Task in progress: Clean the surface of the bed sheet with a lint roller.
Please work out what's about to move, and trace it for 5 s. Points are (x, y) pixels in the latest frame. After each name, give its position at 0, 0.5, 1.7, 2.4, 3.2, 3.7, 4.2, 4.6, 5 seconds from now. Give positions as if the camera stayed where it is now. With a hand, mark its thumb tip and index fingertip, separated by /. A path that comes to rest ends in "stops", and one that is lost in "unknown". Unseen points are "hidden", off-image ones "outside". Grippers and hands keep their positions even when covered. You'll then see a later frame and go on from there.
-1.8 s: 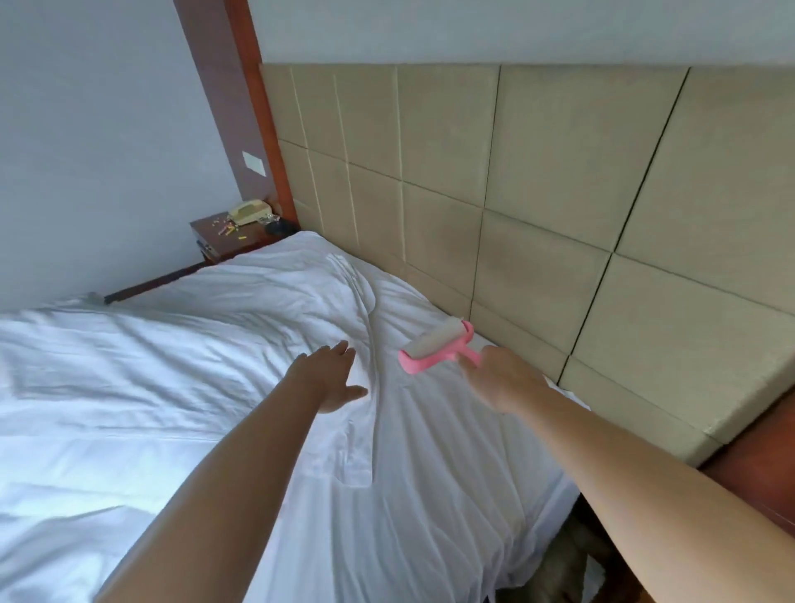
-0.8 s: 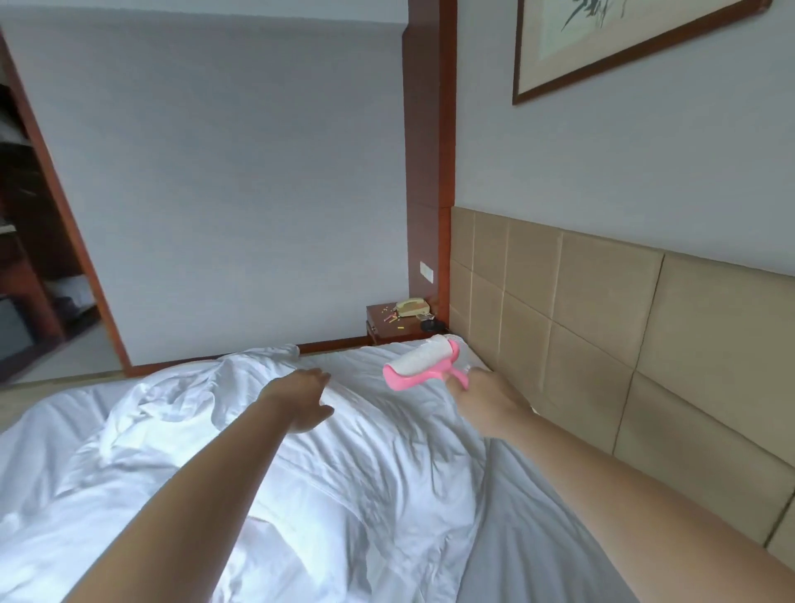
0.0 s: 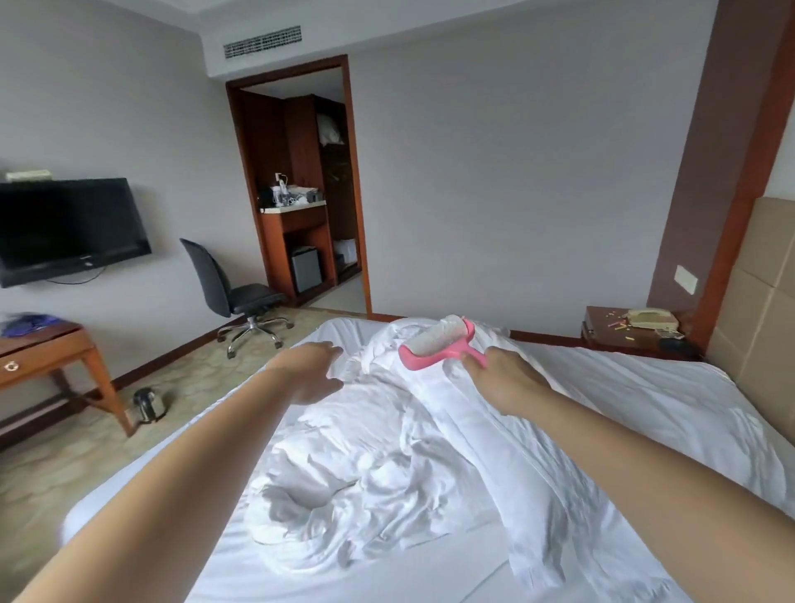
pink lint roller: (440, 344) (262, 344) (181, 322) (155, 289) (154, 309) (183, 337) (245, 322) (276, 313) (299, 321)
left hand: (342, 377)/(343, 341) (176, 381)/(189, 348) (131, 344)/(146, 326) (125, 324)/(143, 309) (131, 318)/(150, 309) (167, 329)/(186, 322) (221, 313)/(236, 309) (259, 304)/(272, 301) (289, 308)/(301, 308)
right hand: (467, 352)/(487, 379) (284, 348)/(303, 373) (192, 325)/(201, 339) (155, 304)/(164, 314) (143, 319)/(140, 332) (170, 343)/(165, 359) (238, 325)/(238, 339) (270, 314)/(269, 327) (293, 322)/(290, 331)

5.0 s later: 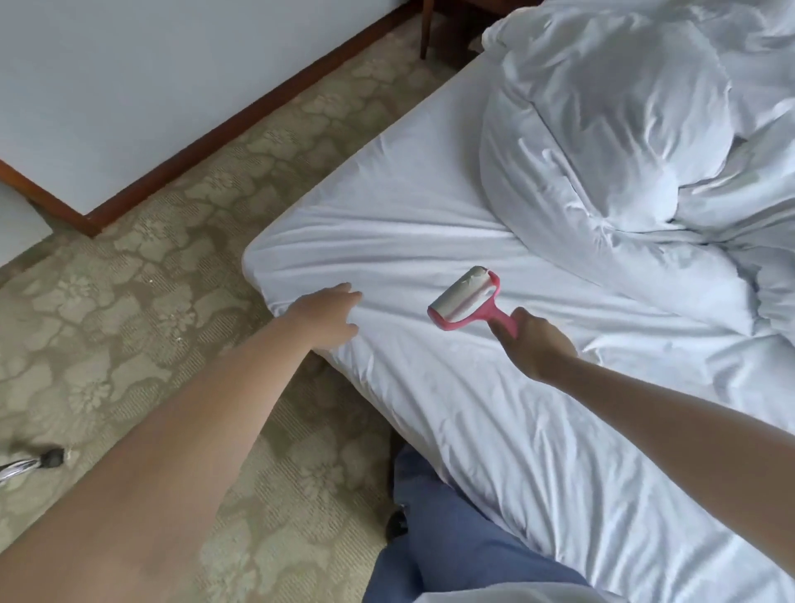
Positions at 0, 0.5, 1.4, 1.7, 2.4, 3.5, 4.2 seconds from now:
pink lint roller: (468, 301) (446, 225) (408, 210) (416, 220) (416, 176) (423, 198) (436, 189)
left hand: (359, 321)/(361, 284) (355, 236)/(364, 214) (339, 194)/(348, 188) (355, 202)/(363, 197) (371, 189)/(377, 166) (375, 216)/(379, 197) (386, 205)/(392, 176)
right hand: (493, 317)/(518, 336) (465, 241)/(484, 259) (415, 224)/(427, 246) (421, 232)/(432, 251) (420, 182)/(429, 206) (433, 206)/(441, 223) (445, 194)/(454, 213)

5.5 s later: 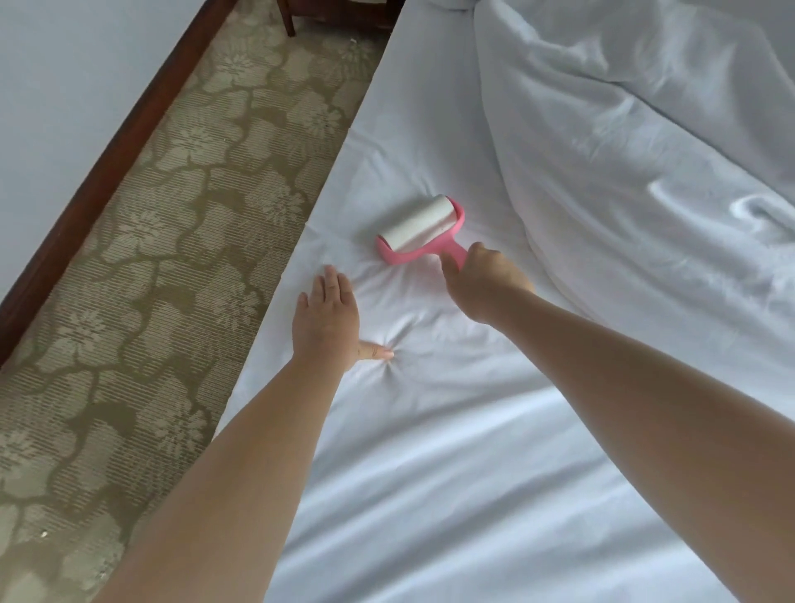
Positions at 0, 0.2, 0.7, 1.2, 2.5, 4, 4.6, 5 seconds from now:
pink lint roller: (424, 231) (450, 263) (508, 431) (425, 456) (356, 436) (357, 518) (348, 565) (266, 505)
left hand: (393, 353)/(339, 267) (388, 363)/(339, 298) (391, 540)/(338, 461) (334, 566)/(292, 496) (284, 559)/(247, 487) outside/(245, 555) outside/(245, 581) outside/(225, 574)
right hand: (446, 243)/(473, 264) (475, 276)/(502, 296) (555, 451)/(588, 469) (456, 478)/(488, 470) (383, 453)/(422, 455) (393, 529)/(437, 539) (390, 593)/(432, 566) (297, 525)/(344, 503)

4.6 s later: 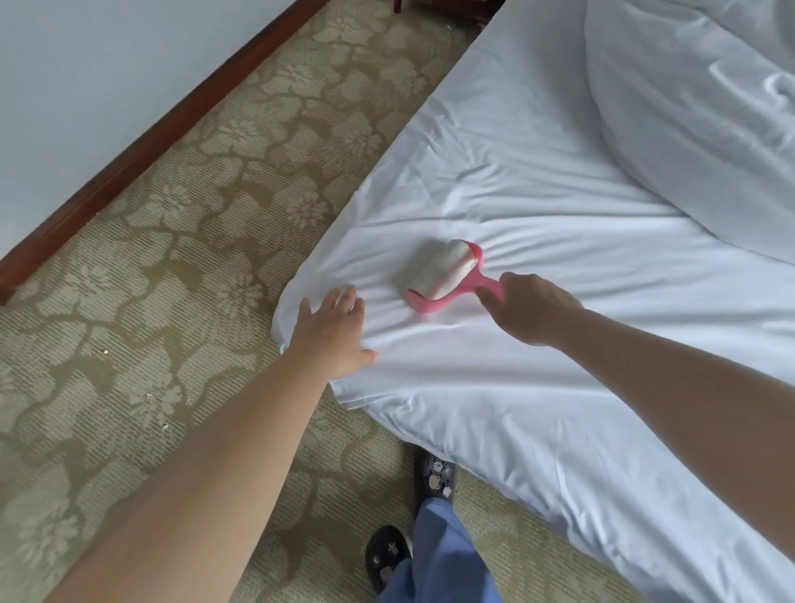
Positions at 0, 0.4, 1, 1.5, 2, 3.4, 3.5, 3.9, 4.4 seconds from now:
pink lint roller: (447, 277) (392, 234) (484, 310) (605, 413) (714, 477) (657, 400) (681, 431) (750, 472) (721, 358)
left hand: (377, 348)/(360, 291) (364, 352)/(344, 288) (415, 382)/(390, 326) (516, 466)/(490, 397) (604, 491)/(577, 417) (556, 436)/(552, 380) (573, 459)/(572, 400) (631, 480)/(630, 422) (632, 431)/(630, 359)
right hand: (481, 284)/(504, 294) (418, 241)/(442, 255) (520, 322)/(543, 334) (651, 429)/(667, 429) (774, 499)/(788, 513) (707, 421)/(711, 434) (735, 456)/(739, 469) outside (764, 379)/(750, 397)

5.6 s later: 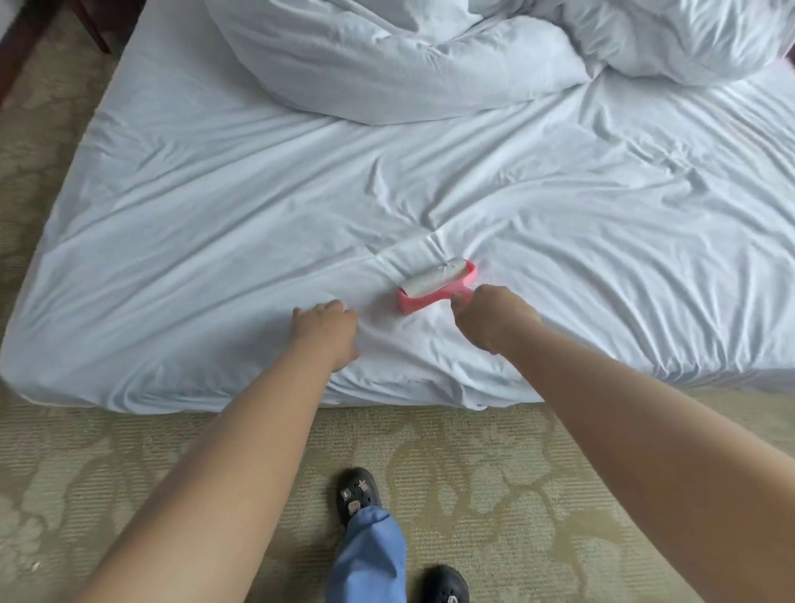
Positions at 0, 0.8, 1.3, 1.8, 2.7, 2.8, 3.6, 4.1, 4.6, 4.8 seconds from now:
pink lint roller: (439, 285) (383, 193) (358, 149) (387, 198) (476, 234) (466, 213) (458, 169) (567, 259) (559, 237) (546, 196)
left hand: (353, 341)/(350, 318) (338, 255)/(330, 221) (341, 244)/(305, 183) (355, 264)/(316, 217) (441, 290)/(412, 230) (433, 273)/(406, 215) (443, 251)/(414, 189) (503, 320)/(473, 248) (515, 298)/(490, 232) (511, 269)/(487, 207)
right hand: (459, 286)/(474, 307) (397, 195)/(416, 215) (368, 155)/(391, 174) (400, 206)/(422, 226) (491, 244)/(507, 261) (479, 222)/(491, 239) (467, 182)/(482, 203) (584, 269)/(596, 284) (573, 249)/(579, 267) (556, 207)/(564, 228)

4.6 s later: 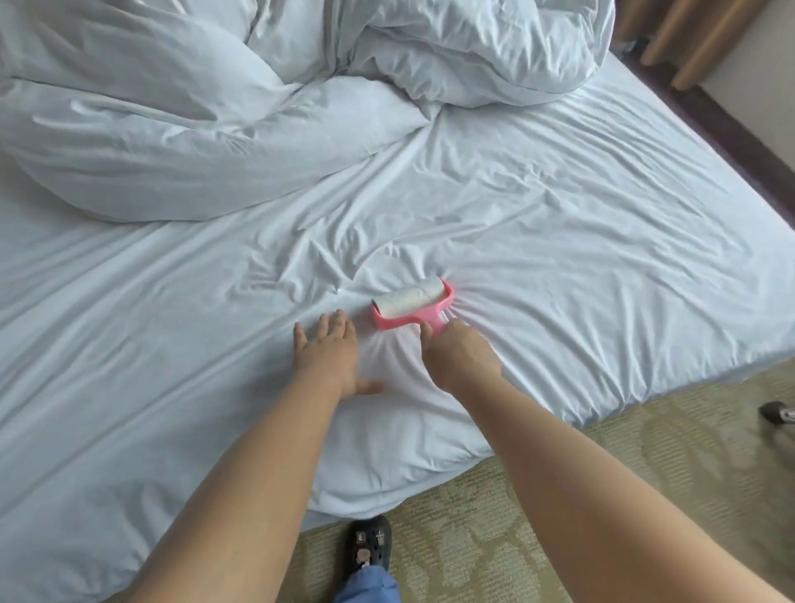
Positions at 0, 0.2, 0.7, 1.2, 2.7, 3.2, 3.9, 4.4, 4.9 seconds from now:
pink lint roller: (412, 305) (394, 260) (379, 218) (427, 292) (454, 261) (512, 276) (452, 203) (505, 264) (548, 313)
left hand: (382, 383)/(344, 313) (376, 348)/(341, 281) (377, 318)/(347, 251) (396, 368)/(370, 313) (437, 338)/(412, 293) (476, 337)/(443, 290) (459, 299)/(415, 221) (478, 354)/(428, 283) (503, 396)/(452, 323)
right hand: (424, 319)/(445, 329) (402, 273)/(425, 287) (387, 229)/(409, 245) (442, 304)/(461, 318) (478, 273)/(496, 290) (531, 286)/(542, 302) (464, 219)/(482, 235) (523, 280)/(534, 293) (571, 329)/(583, 340)

